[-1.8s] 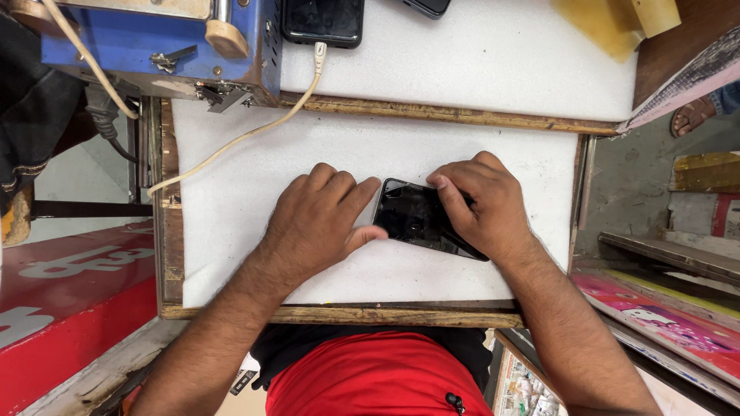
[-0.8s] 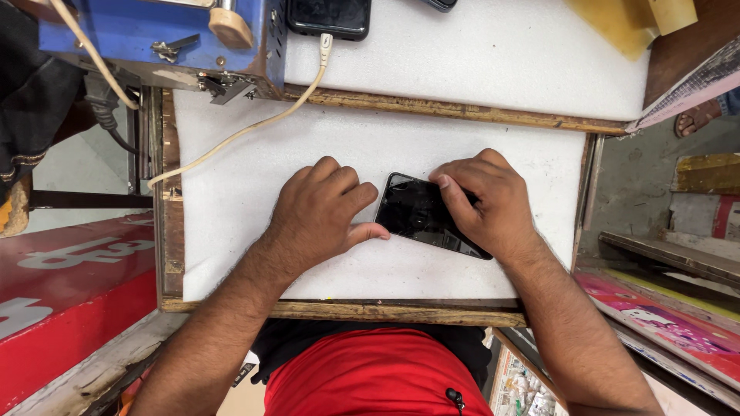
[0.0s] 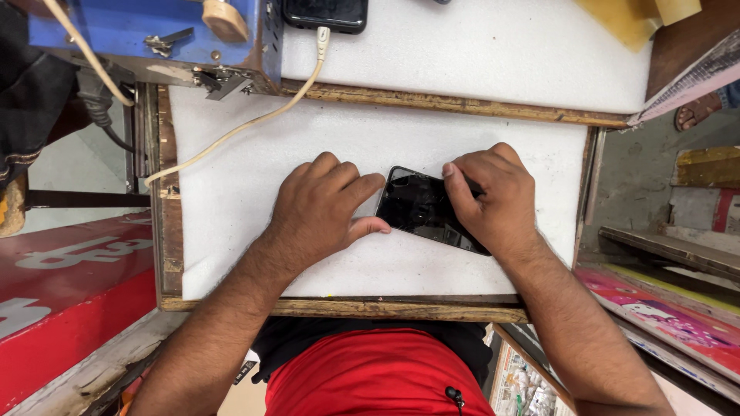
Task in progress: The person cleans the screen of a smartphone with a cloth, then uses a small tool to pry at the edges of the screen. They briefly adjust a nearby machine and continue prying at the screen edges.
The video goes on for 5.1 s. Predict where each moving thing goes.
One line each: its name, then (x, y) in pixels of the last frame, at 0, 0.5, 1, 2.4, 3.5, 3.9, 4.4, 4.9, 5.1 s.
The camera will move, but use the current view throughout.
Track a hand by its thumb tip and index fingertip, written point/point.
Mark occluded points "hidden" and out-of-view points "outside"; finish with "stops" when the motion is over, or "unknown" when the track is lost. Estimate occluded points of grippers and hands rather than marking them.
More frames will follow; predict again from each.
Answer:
left hand: (385, 239)/(376, 185) (384, 237)/(374, 186) (385, 235)/(378, 186) (386, 229)/(374, 190) (384, 224)/(375, 181) stops
right hand: (447, 166)/(451, 171) (448, 163)/(452, 172) (452, 162)/(457, 174) (456, 158)/(453, 173) (447, 180)/(450, 170) (447, 183)/(448, 169) (450, 179)/(451, 170) (453, 175)/(455, 171) (450, 181)/(454, 166)

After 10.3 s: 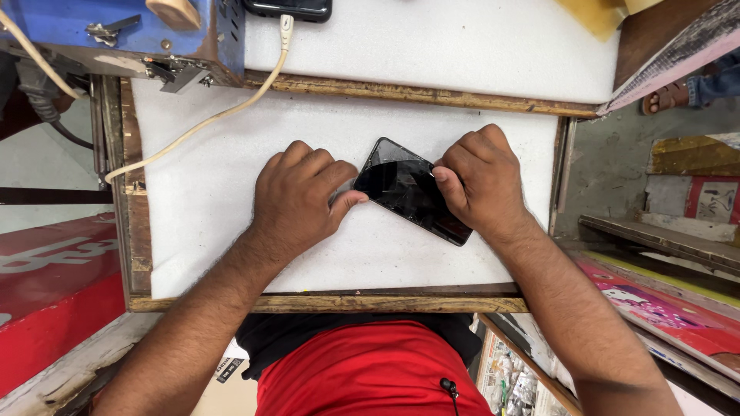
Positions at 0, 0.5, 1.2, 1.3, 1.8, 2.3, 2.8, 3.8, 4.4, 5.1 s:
black smartphone with cracked screen: (414, 191) (416, 192) (414, 192) (414, 192) (414, 192) (413, 196) (415, 209) stops
left hand: (365, 205)/(349, 177) (366, 205)/(350, 175) (344, 168)/(333, 157) (345, 156)/(336, 146) (349, 128)/(338, 116) (351, 109)/(345, 107) (389, 112)/(380, 110) (412, 73)/(394, 81) (285, 245)/(273, 237) (298, 219)/(298, 205)
right hand: (428, 167)/(442, 168) (431, 165)/(442, 168) (415, 184)/(421, 153) (414, 183)/(421, 152) (411, 190)/(419, 153) (411, 203)/(416, 158) (412, 222)/(409, 174) (412, 206)/(411, 169) (472, 288)/(463, 282) (618, 240)/(597, 250)

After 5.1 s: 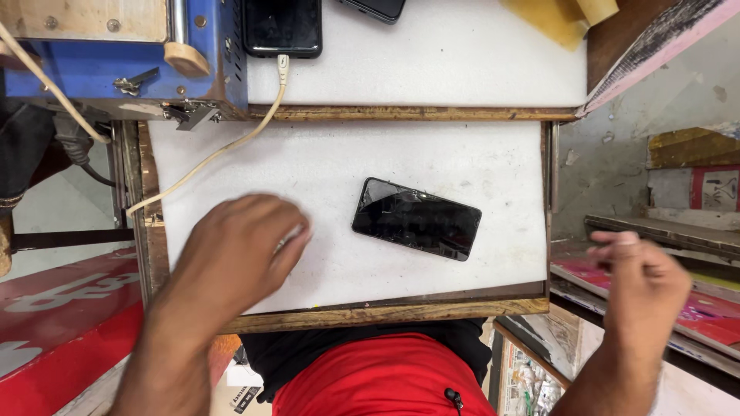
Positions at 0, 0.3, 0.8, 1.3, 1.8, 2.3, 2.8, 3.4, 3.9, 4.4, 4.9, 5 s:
L-shaped black screen edge fragment: hidden hidden hidden hidden hidden hidden (448, 173) (459, 142) stops
left hand: (306, 236)/(304, 223) (374, 192)/(373, 172) (375, 190)/(371, 185) (375, 185)/(369, 185) (373, 185)/(366, 188) (377, 201)/(378, 193) (394, 177)/(404, 161) (382, 183)/(383, 184) (383, 187)/(382, 184) (388, 191)/(386, 183) (384, 187)/(382, 182) (383, 186)/(382, 181)
right hand: (618, 236)/(598, 247) (629, 291)/(612, 313) (457, 262)/(467, 229) (390, 252)/(411, 186) (390, 253)/(413, 188) (403, 247)/(421, 194) (459, 175)/(463, 166) (478, 152)/(480, 143) (414, 199)/(418, 181) (403, 210)/(413, 182) stops

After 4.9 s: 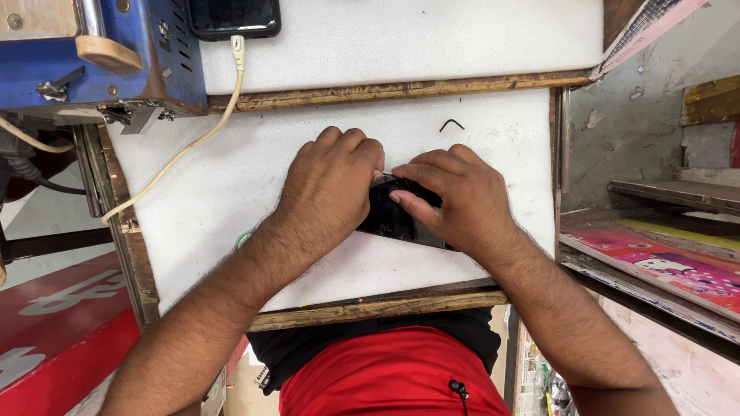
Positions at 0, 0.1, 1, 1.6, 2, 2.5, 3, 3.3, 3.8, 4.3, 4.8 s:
short straight black screen edge fragment: hidden hidden (426, 156) (455, 135) stops
left hand: (370, 176)/(368, 170) (369, 175)/(367, 170) (419, 157)/(422, 148) (377, 181)/(382, 164) (375, 177)/(382, 163) (353, 185)/(367, 168) (363, 185)/(371, 171) (364, 183)/(368, 167) (362, 183)/(369, 169) (357, 178)/(367, 167) (363, 173)/(363, 164)
right hand: (394, 200)/(401, 170) (395, 201)/(402, 171) (432, 161)/(437, 154) (467, 141)/(478, 142) (444, 156)/(445, 152) (407, 191)/(410, 168) (397, 201)/(401, 171) stops

